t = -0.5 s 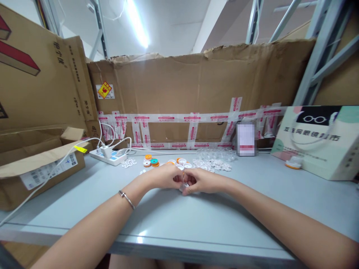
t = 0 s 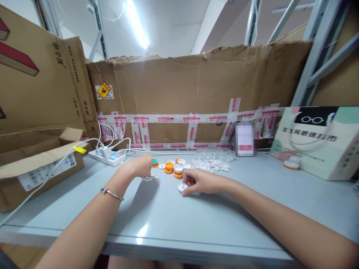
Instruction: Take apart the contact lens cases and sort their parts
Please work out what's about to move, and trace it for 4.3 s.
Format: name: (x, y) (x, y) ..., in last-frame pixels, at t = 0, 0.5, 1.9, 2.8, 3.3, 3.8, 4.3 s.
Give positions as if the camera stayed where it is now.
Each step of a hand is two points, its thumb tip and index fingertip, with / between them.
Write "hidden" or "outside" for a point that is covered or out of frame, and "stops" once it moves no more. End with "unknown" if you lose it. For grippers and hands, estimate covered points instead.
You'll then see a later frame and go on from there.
round white lens case part: (183, 188) (182, 189) hidden (183, 186) (182, 168) hidden hidden
left hand: (144, 174)/(144, 177) (182, 188)/(189, 192) (186, 190)/(183, 190) (158, 168)/(152, 174) (178, 171)/(179, 174) (152, 160)/(154, 162) (143, 160)/(145, 162)
right hand: (183, 197)/(187, 186) (183, 198)/(184, 187) (187, 198)/(184, 187) (186, 195)/(185, 186) (182, 175)/(179, 167) (181, 172)/(182, 173) (182, 174)/(183, 176)

